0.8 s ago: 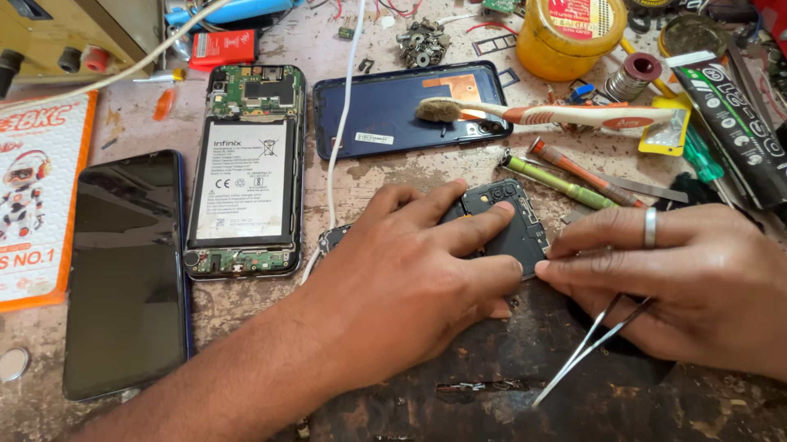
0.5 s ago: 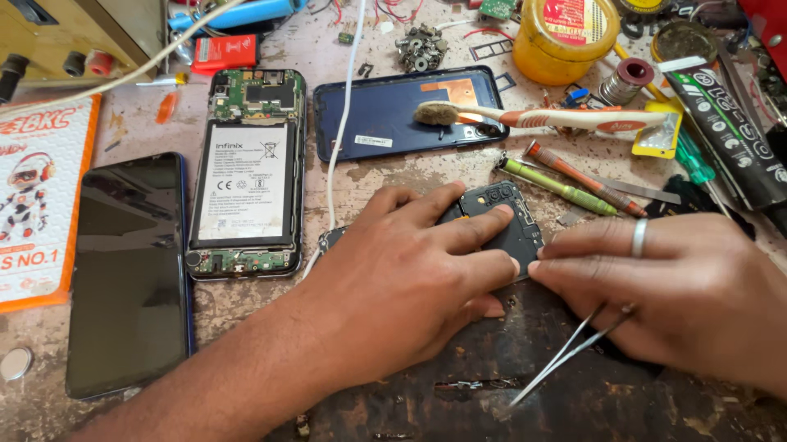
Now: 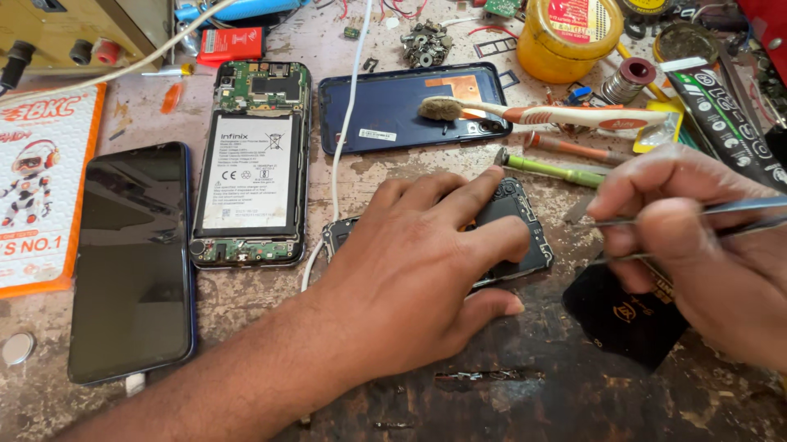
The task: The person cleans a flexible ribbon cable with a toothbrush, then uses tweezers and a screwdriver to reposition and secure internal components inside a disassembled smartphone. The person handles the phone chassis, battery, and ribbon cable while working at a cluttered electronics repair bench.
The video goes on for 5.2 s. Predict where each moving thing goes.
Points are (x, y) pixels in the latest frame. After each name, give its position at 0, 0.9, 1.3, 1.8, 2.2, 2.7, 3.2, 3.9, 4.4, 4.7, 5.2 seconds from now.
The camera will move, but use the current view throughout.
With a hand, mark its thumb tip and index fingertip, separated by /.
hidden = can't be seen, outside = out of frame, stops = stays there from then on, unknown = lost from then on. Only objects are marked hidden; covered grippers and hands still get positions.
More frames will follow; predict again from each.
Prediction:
metal tweezers: (695, 215) (684, 271) (683, 279) (676, 338) (691, 257) (700, 195) (614, 189) (619, 245) stops
left hand: (516, 311)/(511, 252) (514, 294)/(505, 246) (514, 297)/(503, 251) (512, 295)/(510, 248) (505, 296)/(505, 256) (483, 308)/(482, 256) (474, 310)/(486, 254) (482, 294)/(463, 195) (488, 288)/(470, 193) stops
right hand: (655, 208)/(617, 215) (588, 273)/(608, 263) (581, 279)/(597, 273) (603, 319)/(580, 300) (586, 273)/(603, 264) (631, 222)/(660, 149) (634, 282)/(632, 220) (543, 288)/(518, 254) (537, 294)/(519, 246) (548, 293)/(512, 246) (554, 274)/(542, 225)

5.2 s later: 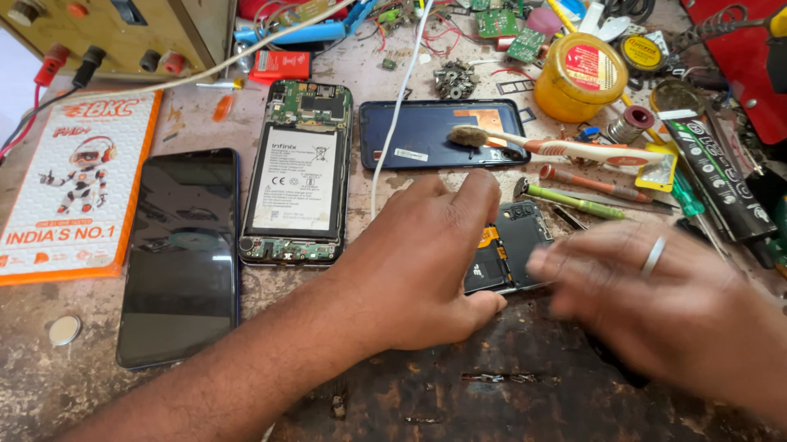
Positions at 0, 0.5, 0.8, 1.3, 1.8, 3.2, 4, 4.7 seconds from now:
opened black phone chassis with orange ribbon cable: (496, 252) (479, 200) (484, 274) (483, 284) (480, 270) (481, 263) stops
green precision screwdriver: (578, 204) (618, 158) (641, 131) (602, 171) (616, 161) (661, 118) (702, 146) (700, 165)
left hand: (494, 305)/(486, 213) (489, 262)/(445, 156) (461, 326)/(458, 231) (461, 339)/(475, 245) (472, 327)/(484, 228) (526, 245)/(540, 234) (523, 218)/(527, 239) (533, 216)/(539, 241)
right hand: (559, 294)/(549, 247) (574, 214)/(571, 183) (619, 165)/(662, 60) (589, 204)/(648, 116) (609, 189)/(676, 97) (637, 136)/(678, 108) (663, 168)/(661, 134) (659, 177)/(667, 143)

